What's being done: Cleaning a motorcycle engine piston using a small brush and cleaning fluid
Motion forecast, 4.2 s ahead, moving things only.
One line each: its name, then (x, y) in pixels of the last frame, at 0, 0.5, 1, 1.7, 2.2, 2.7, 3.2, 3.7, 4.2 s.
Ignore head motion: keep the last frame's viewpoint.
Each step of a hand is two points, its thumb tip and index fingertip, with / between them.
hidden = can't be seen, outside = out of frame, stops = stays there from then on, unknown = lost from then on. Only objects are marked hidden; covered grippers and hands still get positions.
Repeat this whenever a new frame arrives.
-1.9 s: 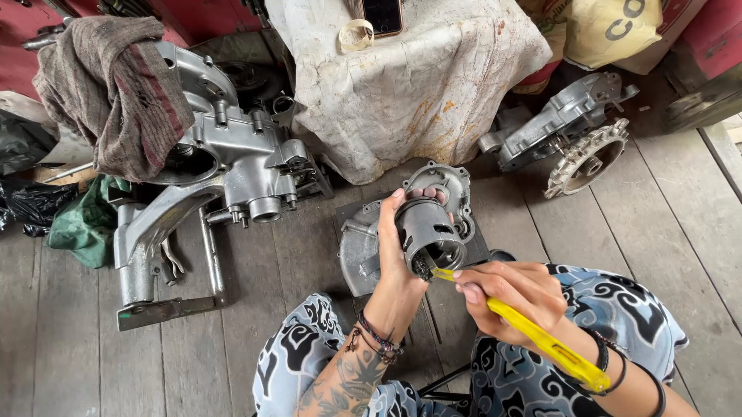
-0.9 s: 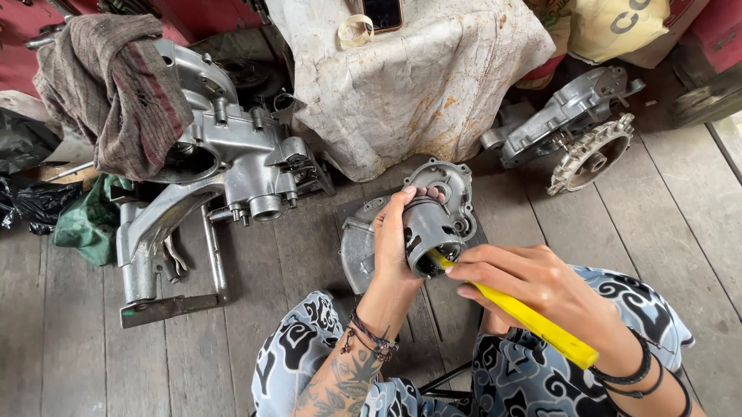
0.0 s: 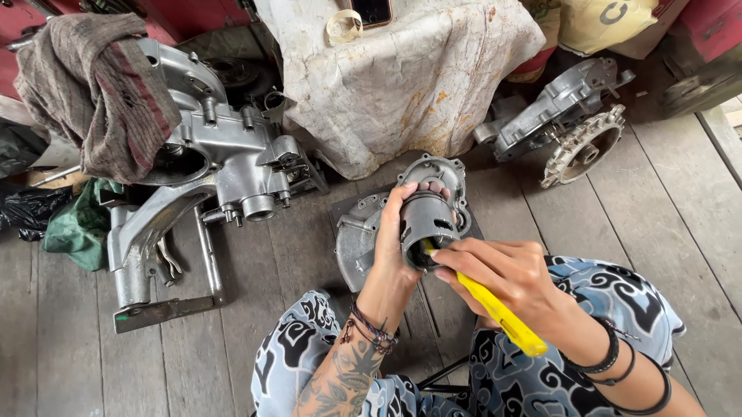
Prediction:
yellow-handled small brush: (482, 294) (508, 307) (484, 295) (514, 300) (496, 298) (502, 319) (488, 326) (486, 314) (481, 312)
left hand: (413, 180)/(425, 183) (399, 185)/(419, 183) (400, 188)/(415, 187) (404, 189)/(421, 185) (403, 188)/(420, 185) (417, 192)/(432, 192) (411, 192)/(427, 192) (407, 191)/(426, 189) (402, 190)/(418, 187)
right hand: (449, 264)/(438, 264) (457, 272)/(450, 268) (442, 266)/(435, 258) (465, 285)/(449, 270) (465, 283)/(445, 263) (470, 310)/(453, 281) (454, 298)/(440, 270) (447, 289)/(434, 266) (447, 269)/(436, 259)

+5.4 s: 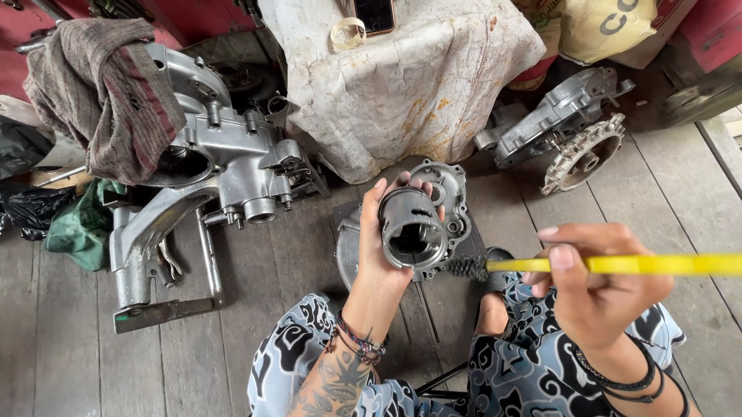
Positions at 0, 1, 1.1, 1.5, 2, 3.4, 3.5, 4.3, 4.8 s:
silver metal piston: (412, 227) (442, 209) (446, 212) (452, 222) (455, 224) (457, 232) (457, 234) (455, 236) (462, 236)
yellow-handled small brush: (603, 265) (555, 275) (549, 274) (564, 271) (586, 276) (596, 281) (561, 289) (572, 280) (600, 293)
left hand: (383, 183)/(401, 179) (411, 197)/(416, 181) (424, 195)/(423, 181) (449, 218)/(431, 192) (435, 208)/(439, 192) (430, 208)/(448, 206) (435, 209)/(449, 208) (436, 214)/(445, 208) (443, 213)/(453, 206)
right hand: (557, 244)/(553, 234) (491, 265)/(500, 230) (496, 260)/(495, 234) (506, 241)/(526, 255) (518, 249)/(528, 245) (527, 259)/(547, 265) (496, 264)/(512, 269) (513, 247)/(530, 266) (540, 253)/(549, 269)

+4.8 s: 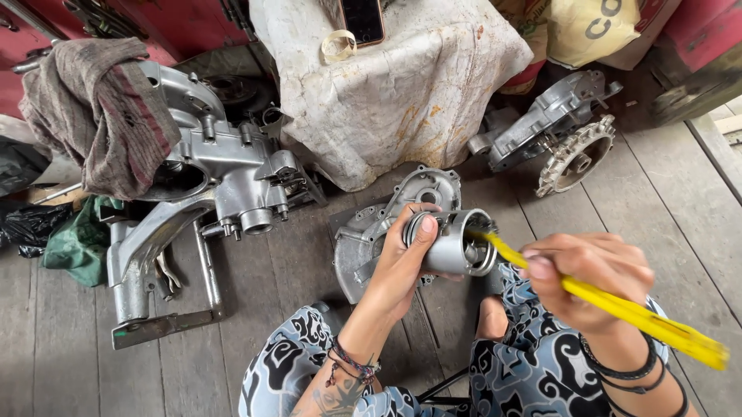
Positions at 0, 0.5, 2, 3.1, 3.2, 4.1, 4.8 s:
silver metal piston: (452, 241) (449, 242) (416, 242) (424, 228) (427, 230) (426, 235) (419, 236)
yellow-handled small brush: (589, 294) (611, 284) (623, 201) (531, 325) (533, 322) (534, 301) (551, 302)
left hand: (432, 219)/(444, 211) (438, 222)/(439, 213) (372, 194)/(426, 200) (376, 177)/(430, 194) (380, 178)/(433, 195) (373, 181)/(430, 199) (364, 181)/(423, 198)
right hand: (528, 256)/(538, 272) (585, 255)/(591, 285) (655, 198)/(609, 204) (490, 314)/(482, 294) (483, 303)/(476, 285) (489, 280)/(468, 267) (502, 269)/(500, 264)

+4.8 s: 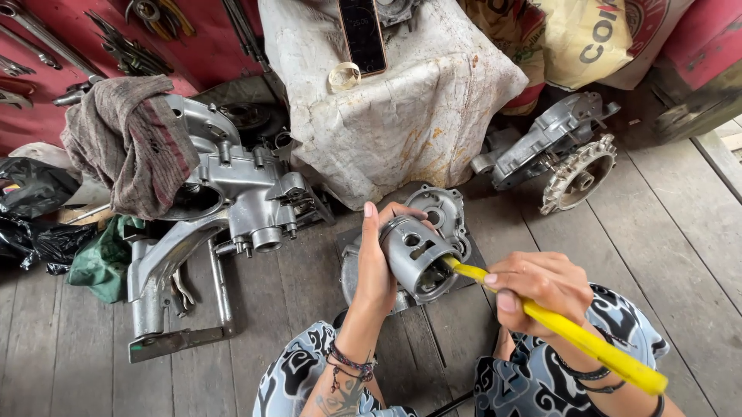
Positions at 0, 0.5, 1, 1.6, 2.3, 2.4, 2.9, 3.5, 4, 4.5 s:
silver metal piston: (419, 256) (422, 236) (388, 235) (396, 235) (395, 239) (393, 237) (392, 241) (411, 244) (421, 251) (419, 243)
yellow-handled small brush: (543, 317) (620, 203) (490, 232) (495, 221) (472, 245) (463, 256) (482, 238) (497, 225) (503, 232) (493, 240)
left hand: (366, 205)/(422, 220) (404, 234)/(403, 195) (339, 208)/(403, 184) (371, 218)/(405, 187) (387, 229)/(402, 190) (376, 227)/(400, 192) (380, 232)/(402, 195) (405, 227)/(423, 200) (399, 205)/(440, 211) (389, 209)/(433, 206)
right hand: (496, 286)/(494, 282) (613, 198)/(596, 192) (502, 231)/(464, 214) (470, 236)/(484, 230) (427, 272)/(460, 254) (418, 287)/(455, 267) (435, 257)/(468, 248) (452, 242)/(483, 233) (457, 256)/(488, 242) (448, 261)/(482, 249)

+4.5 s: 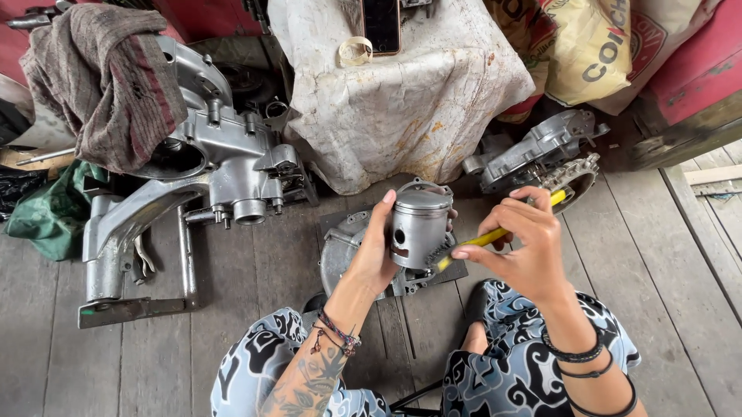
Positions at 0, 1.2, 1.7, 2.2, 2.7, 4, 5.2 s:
silver metal piston: (419, 229) (405, 233) (402, 230) (404, 234) (409, 233) (413, 229) (416, 220)
yellow-handled small brush: (496, 234) (482, 251) (499, 234) (484, 252) (498, 237) (504, 234) (510, 224)
left hand: (394, 190)/(436, 194) (377, 212)/(421, 186) (372, 213)/(417, 184) (378, 218)/(420, 188) (394, 223)/(426, 191) (417, 223)/(423, 189) (420, 219)/(413, 179)
right hand: (449, 250)/(483, 242) (433, 274)/(470, 264) (449, 249)/(486, 243) (435, 273)/(471, 263) (447, 252)/(482, 246) (452, 245)/(491, 241) (454, 239)/(476, 233)

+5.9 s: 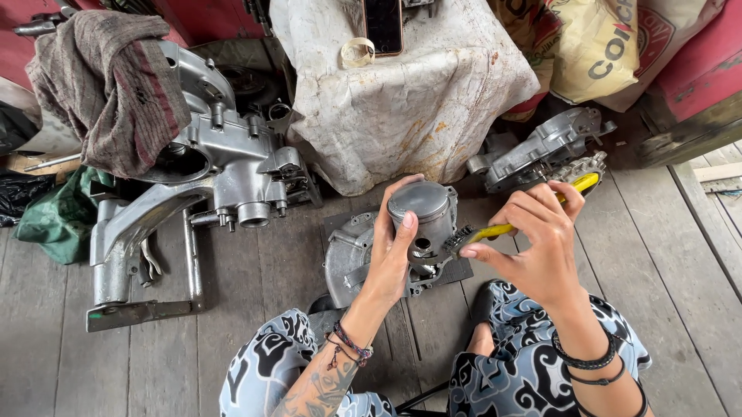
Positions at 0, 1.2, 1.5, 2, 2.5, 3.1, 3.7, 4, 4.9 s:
silver metal piston: (422, 221) (422, 225) (424, 228) (423, 232) (422, 238) (426, 242) (424, 231) (429, 240) (414, 233)
yellow-handled small brush: (517, 219) (492, 257) (494, 251) (489, 274) (498, 266) (506, 261) (494, 269) (509, 261) (490, 274)
left hand: (412, 211)/(420, 179) (410, 203)/(425, 184) (410, 199)/(430, 187) (416, 190)/(433, 196) (406, 194)/(438, 202) (412, 198)/(438, 203) (406, 197)/(431, 198) (418, 206)/(435, 205) (406, 174)/(402, 197)
right hand: (456, 246)/(493, 234) (457, 259)/(461, 260) (460, 250)/(459, 254) (449, 269)/(459, 277) (460, 263)/(463, 270) (467, 252)/(472, 261) (455, 264)/(462, 274) (467, 254)/(473, 263) (452, 268)/(459, 280)

